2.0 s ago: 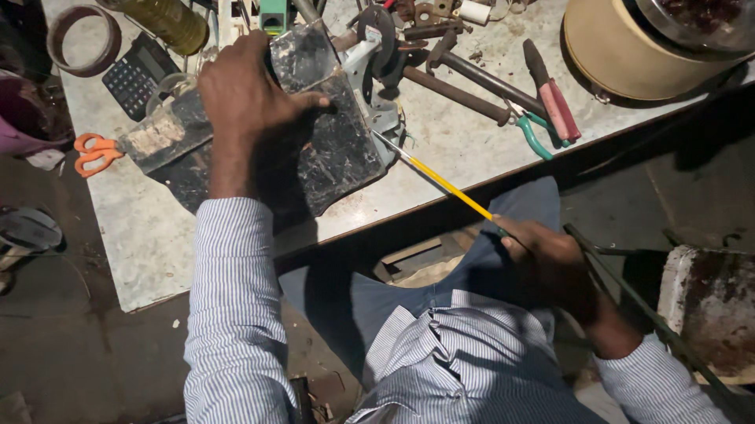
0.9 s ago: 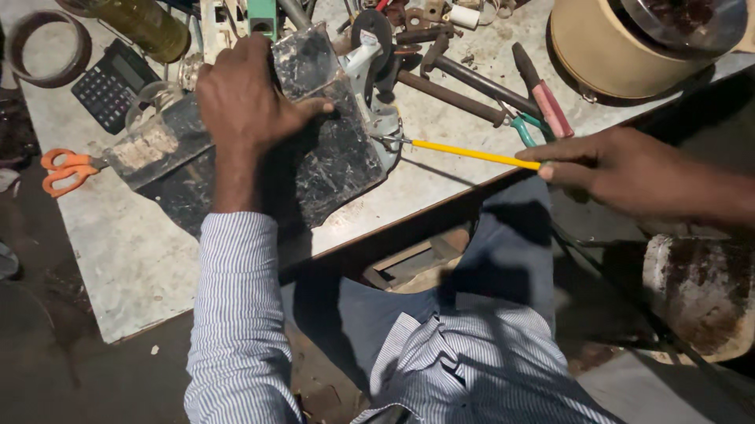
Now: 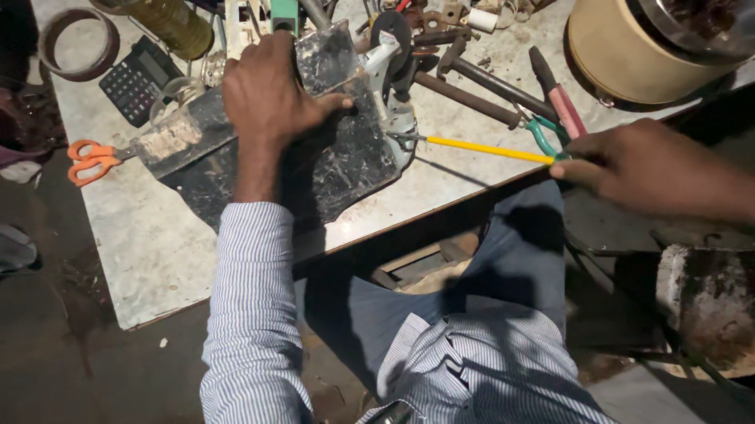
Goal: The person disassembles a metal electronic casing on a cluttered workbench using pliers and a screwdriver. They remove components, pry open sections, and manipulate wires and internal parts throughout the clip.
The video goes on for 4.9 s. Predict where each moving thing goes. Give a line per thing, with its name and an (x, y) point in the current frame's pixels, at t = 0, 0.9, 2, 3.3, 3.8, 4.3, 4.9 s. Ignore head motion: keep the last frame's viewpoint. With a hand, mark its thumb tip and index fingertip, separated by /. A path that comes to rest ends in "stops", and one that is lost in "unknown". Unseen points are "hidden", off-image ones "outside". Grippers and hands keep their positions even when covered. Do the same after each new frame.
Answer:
black metal casing with grey bracket: (285, 141) (291, 130) (293, 128) (294, 133) (305, 140) stops
yellow screwdriver with green handle: (510, 153) (519, 149) (520, 143) (518, 138) (522, 139) (520, 154) (523, 136)
left hand: (346, 100)/(286, 57) (348, 98)/(288, 39) (342, 96)/(289, 23) (346, 100)/(293, 21) (455, 149)/(473, 115) (472, 143)/(474, 138) (473, 140)/(482, 128)
right hand: (568, 180)/(584, 170) (571, 178)/(566, 137) (581, 156)/(573, 134) (584, 144)/(560, 129) (577, 147)/(568, 128) (551, 164)/(562, 174) (567, 148)/(568, 123)

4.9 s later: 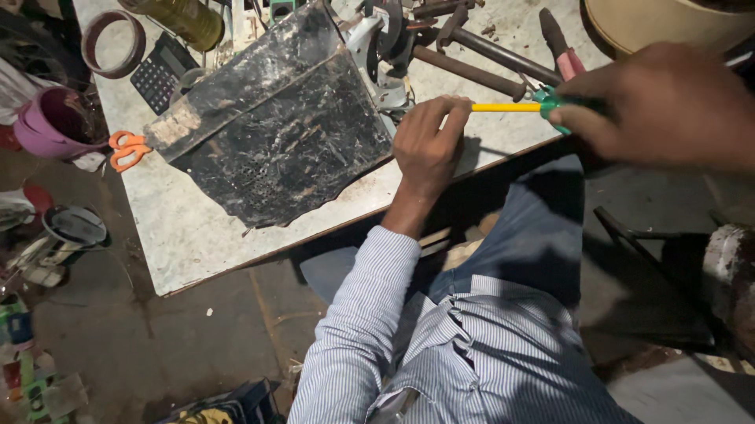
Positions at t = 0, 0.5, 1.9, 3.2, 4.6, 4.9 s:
black metal casing with grey bracket: (283, 127) (283, 127) (274, 126) (267, 139) (272, 132) (265, 123)
yellow screwdriver with green handle: (510, 107) (512, 108) (511, 46) (511, 59) stops
left hand: (459, 114)/(466, 101) (455, 118)/(467, 98) (292, 13)/(266, 47) (316, 11)/(275, 20) (326, 32)/(284, 45) (333, 34)/(287, 50)
right hand: (559, 117)/(564, 87) (572, 105)/(569, 87) (540, 101)/(561, 66) (349, 57)/(361, 63) (385, 114)/(406, 79) (387, 118)/(398, 95)

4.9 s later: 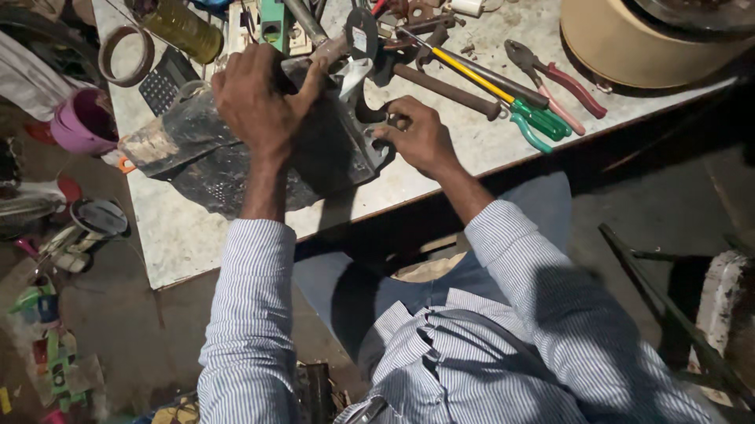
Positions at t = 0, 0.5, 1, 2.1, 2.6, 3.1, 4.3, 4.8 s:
black metal casing with grey bracket: (257, 139) (286, 164) (286, 164) (281, 159) (278, 163) hidden (255, 143) (231, 210)
left hand: (320, 60)/(278, 75) (342, 84)/(303, 80) (344, 82)/(310, 86) (332, 79)/(299, 82) (324, 73)/(293, 75) unknown
right hand: (375, 137)/(387, 115) (368, 89)/(372, 100) (385, 73)/(373, 94) (366, 136)/(353, 91) (354, 127)/(339, 80) (401, 188)/(397, 156) (335, 154)/(324, 133) (285, 157)/(279, 118)

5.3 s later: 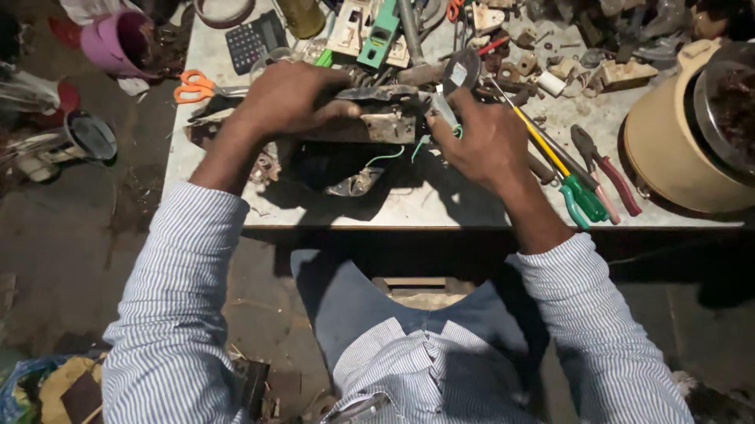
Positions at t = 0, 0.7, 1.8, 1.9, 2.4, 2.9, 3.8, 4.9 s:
black metal casing with grey bracket: (330, 127) (328, 126) (352, 165) (362, 161) (376, 164) (365, 161) (349, 166) (351, 169)
yellow screwdriver with green handle: (547, 151) (547, 151) (547, 151) (547, 151) (560, 149) (576, 207) (532, 235) (495, 265)
left hand: (347, 115)/(349, 83) (365, 111)/(355, 85) (398, 176)/(394, 154) (412, 181)/(404, 147) (433, 183)/(413, 140) (422, 190)/(408, 136) (410, 186)/(440, 120) (411, 180)/(434, 121)
right hand: (434, 119)/(450, 104) (446, 125)/(450, 104) (464, 154)/(466, 118) (475, 168)/(485, 130) (585, 201)/(603, 184) (623, 259)/(628, 236) (596, 313)/(580, 268) (522, 337)/(526, 299)

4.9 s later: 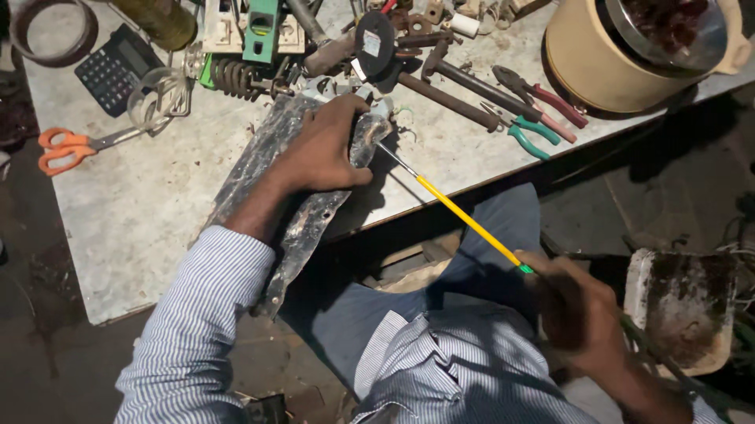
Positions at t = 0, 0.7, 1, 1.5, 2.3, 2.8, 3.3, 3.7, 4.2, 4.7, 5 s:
yellow screwdriver with green handle: (481, 231) (486, 209) (488, 206) (488, 195) (493, 207) (501, 192) (501, 187) (501, 201) (522, 168) (536, 76) (530, 68)
left hand: (366, 176)/(366, 106) (366, 172)/(361, 103) (367, 173)/(361, 105) (367, 171)/(364, 106) (364, 170)/(364, 104) (361, 168)/(363, 104) (362, 166)/(361, 104) (370, 159)/(360, 104) (370, 159)/(362, 99) (364, 156)/(357, 96) (359, 158)/(352, 96)
right hand: (533, 289)/(524, 254) (551, 240)/(560, 267) (540, 250)/(547, 224) (564, 254)/(533, 210) (542, 250)/(531, 228) (562, 221)/(551, 216) (546, 237)/(547, 206) (543, 218)/(530, 226) (569, 217)/(548, 177) (537, 118)/(544, 97) (538, 95)/(542, 83)

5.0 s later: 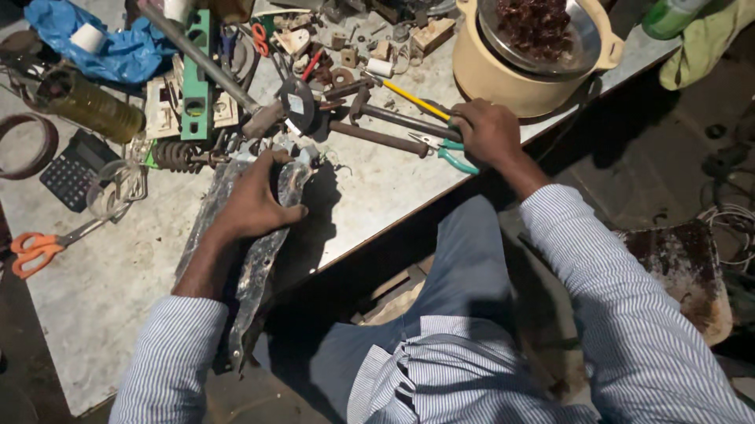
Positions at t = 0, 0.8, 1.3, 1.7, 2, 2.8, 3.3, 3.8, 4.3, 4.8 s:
red-handled pliers: hidden hidden (446, 68) (432, 142) (376, 218) (369, 193) (373, 195) (376, 214) stops
left hand: (302, 211)/(285, 159) (312, 222)/(293, 168) (324, 212)/(300, 159) (311, 230)/(286, 159) (309, 230)/(285, 163) (312, 228)/(289, 157) (308, 230)/(287, 162) (299, 259)/(268, 204) (266, 228)/(261, 220) (274, 219)/(265, 213)
right hand: (458, 120)/(458, 109) (477, 121)/(480, 119) (454, 72)/(484, 71) (452, 171)/(437, 136) (405, 255)/(367, 213) (399, 221)/(390, 210) (379, 224)/(389, 220) (392, 249)/(401, 240) (387, 239)/(397, 222) (383, 237)/(382, 220)

